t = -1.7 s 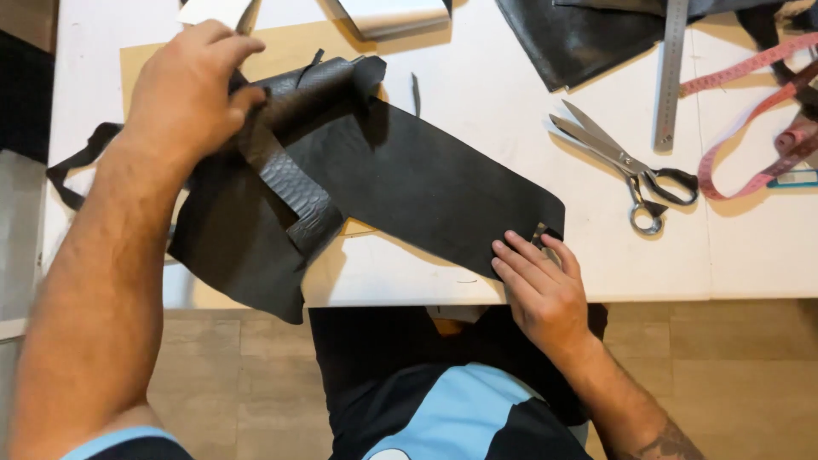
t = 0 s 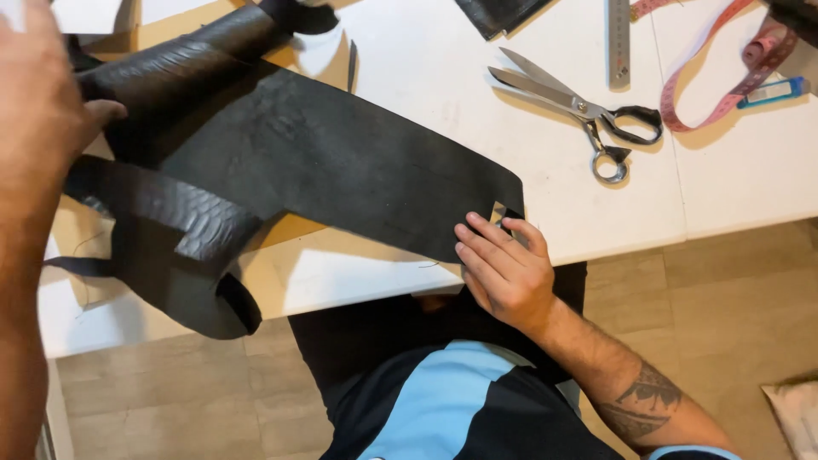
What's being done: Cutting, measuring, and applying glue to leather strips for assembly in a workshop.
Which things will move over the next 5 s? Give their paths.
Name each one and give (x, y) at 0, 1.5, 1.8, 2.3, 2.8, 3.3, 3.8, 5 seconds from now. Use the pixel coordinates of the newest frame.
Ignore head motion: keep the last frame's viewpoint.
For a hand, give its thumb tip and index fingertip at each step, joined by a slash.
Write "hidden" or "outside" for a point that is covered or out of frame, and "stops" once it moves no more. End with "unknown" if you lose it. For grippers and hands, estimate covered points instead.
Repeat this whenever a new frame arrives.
large black leather piece: (262, 153) (307, 144) (298, 136) (249, 136) (244, 131) (252, 120) (252, 120) (274, 137)
steel ruler: (619, 36) (619, 36) (619, 36) outside (695, 12) outside outside (767, 53)
right hand: (466, 258)/(458, 251) (460, 275)/(469, 256) (623, 74)/(644, 48) outside (652, 112)/(660, 99) (693, 155)/(701, 144) (685, 152)/(693, 142) (671, 150)/(677, 140)

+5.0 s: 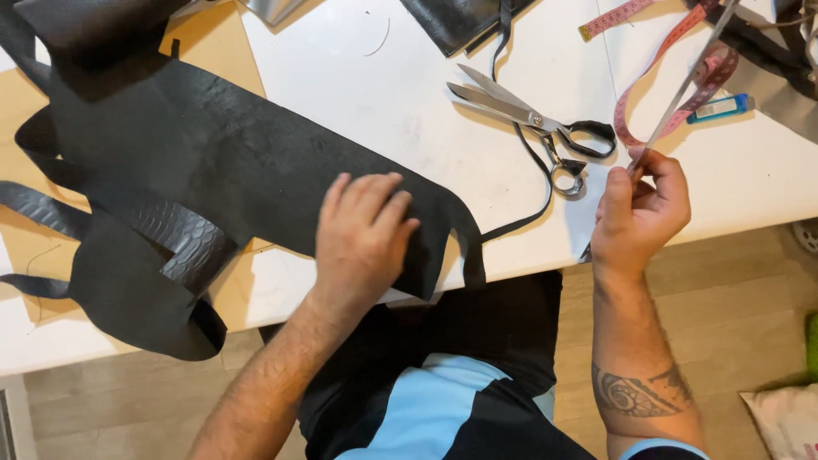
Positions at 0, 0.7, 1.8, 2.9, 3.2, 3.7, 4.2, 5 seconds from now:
large black leather piece: (230, 153) (186, 166) (277, 108) (302, 115) (299, 99) stops
steel ruler: (690, 79) (278, 172) (384, 138) (427, 194) (433, 186) (431, 182) (428, 178) (432, 175)
left hand: (416, 222)/(408, 193) (389, 263)/(334, 205) (403, 227)/(370, 130) (417, 210)/(396, 130) (416, 206)/(397, 126) (409, 193)/(393, 112) stops
right hand: (624, 166)/(630, 156) (432, 266)/(427, 228) (488, 273)/(490, 239) (479, 329)/(490, 292) (485, 327)/(496, 294) (476, 325)/(481, 290) (475, 323)/(479, 289) (481, 320)/(482, 288)

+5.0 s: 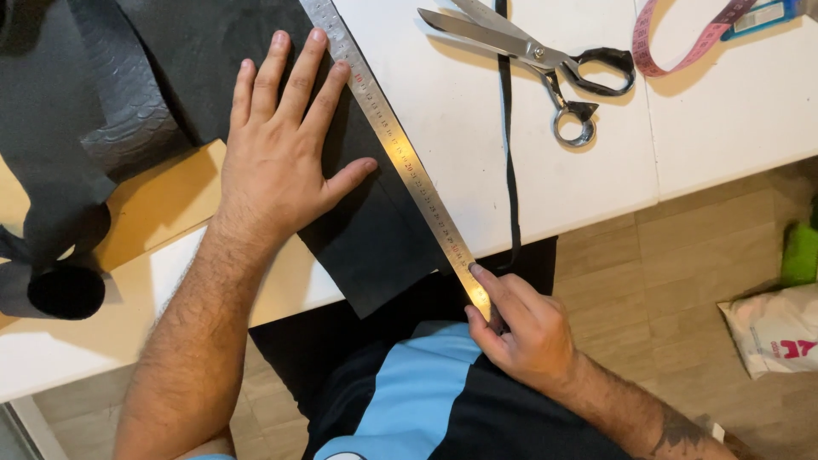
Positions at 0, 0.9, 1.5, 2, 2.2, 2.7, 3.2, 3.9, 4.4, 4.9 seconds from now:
left hand: (376, 165)/(346, 62) (375, 165)/(350, 80) stops

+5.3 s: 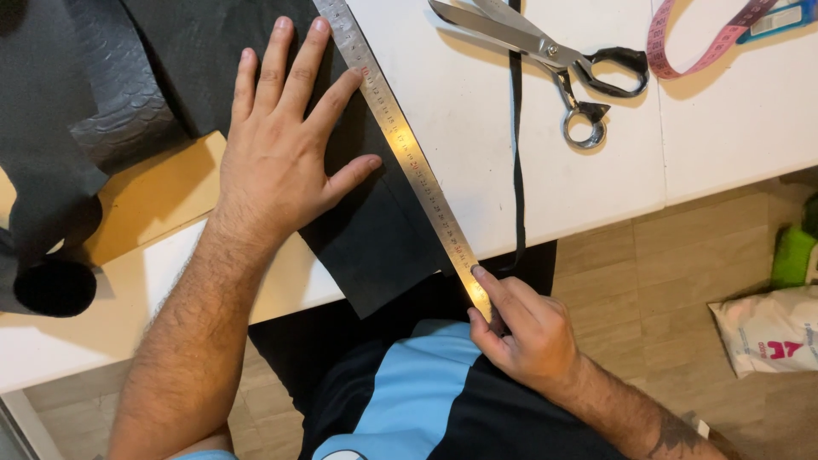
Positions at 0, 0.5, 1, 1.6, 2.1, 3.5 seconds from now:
large black leather piece: (207, 42) (207, 42) (207, 42) (207, 42) (207, 42) (80, 22)
steel ruler: (406, 149) (406, 150) (408, 150) (405, 151) (403, 152) outside
left hand: (379, 160)/(360, 68) (379, 160)/(361, 67) (379, 158)/(361, 67) (378, 159)/(360, 65) (377, 160)/(356, 64) outside
right hand: (478, 303)/(475, 269) (474, 304)/(475, 269) (474, 305)/(477, 270) (474, 305)/(475, 270) (465, 310)/(478, 265) (756, 76)/(798, 50)

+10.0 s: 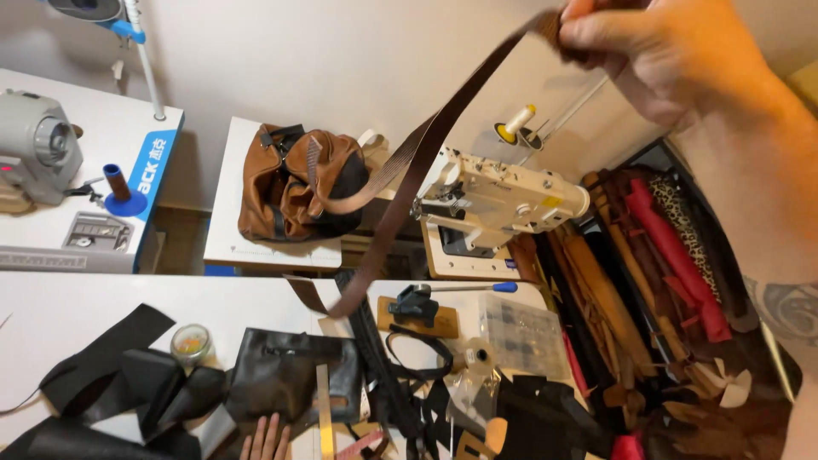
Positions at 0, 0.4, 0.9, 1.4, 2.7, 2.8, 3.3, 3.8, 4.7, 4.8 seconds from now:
brown woven strap: (428, 147) (416, 437) outside outside outside outside outside outside outside outside
left hand: (286, 444)/(288, 420) outside/(268, 446) outside outside outside outside outside outside outside outside
right hand: (569, 37)/(578, 28) (547, 393)/(527, 402) outside outside outside outside outside outside outside outside

